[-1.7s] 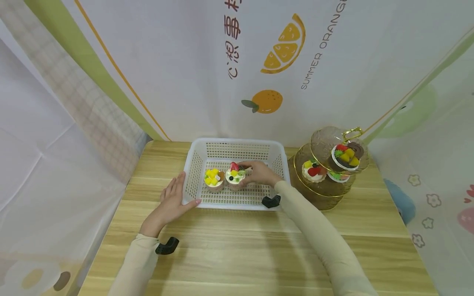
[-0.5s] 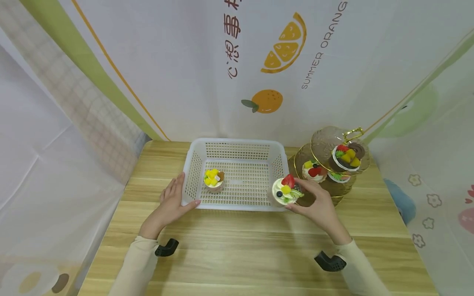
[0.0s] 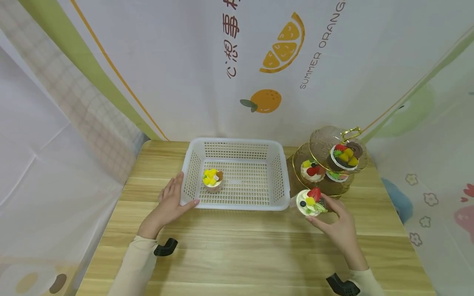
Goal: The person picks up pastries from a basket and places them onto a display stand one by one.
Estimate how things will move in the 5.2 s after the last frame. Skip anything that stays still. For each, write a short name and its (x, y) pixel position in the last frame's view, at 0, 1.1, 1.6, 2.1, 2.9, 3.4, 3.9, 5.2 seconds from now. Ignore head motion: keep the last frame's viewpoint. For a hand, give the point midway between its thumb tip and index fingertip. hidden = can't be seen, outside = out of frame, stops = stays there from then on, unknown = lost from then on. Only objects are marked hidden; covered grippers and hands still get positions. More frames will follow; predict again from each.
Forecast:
cream cupcake with strawberry, kiwi and blueberry: (310, 203) (307, 204) (307, 206) (306, 201) (301, 191) (301, 187) (301, 185) (300, 183)
right hand: (311, 206) (307, 208) (307, 210) (306, 205) (301, 194) (299, 189) (297, 187) (297, 183)

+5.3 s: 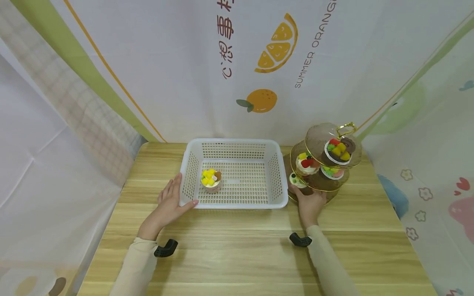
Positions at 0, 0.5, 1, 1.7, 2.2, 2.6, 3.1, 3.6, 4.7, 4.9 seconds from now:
cupcake with yellow mango cubes: (211, 180) (211, 180) (211, 180) (211, 180) (211, 180) (211, 180) (211, 179) (210, 179) (243, 170) (263, 177)
right hand: (296, 183) (298, 187) (298, 189) (306, 195) (273, 186) (221, 170) (210, 176) (208, 179) (243, 172) (264, 179)

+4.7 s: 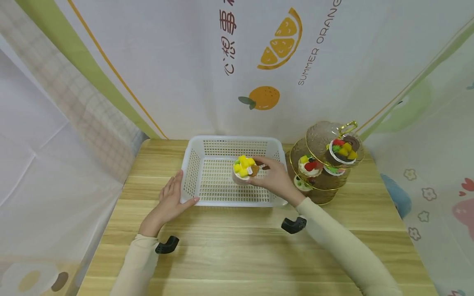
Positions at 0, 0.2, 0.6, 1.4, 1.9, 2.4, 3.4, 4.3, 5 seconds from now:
cupcake with yellow mango cubes: (244, 169) (265, 176) (306, 197) (340, 202) (337, 197) (336, 193) (329, 184) (329, 179) (329, 179)
right hand: (244, 170) (266, 177) (308, 199) (344, 203) (340, 195) (339, 193) (329, 188) (327, 184) (326, 185)

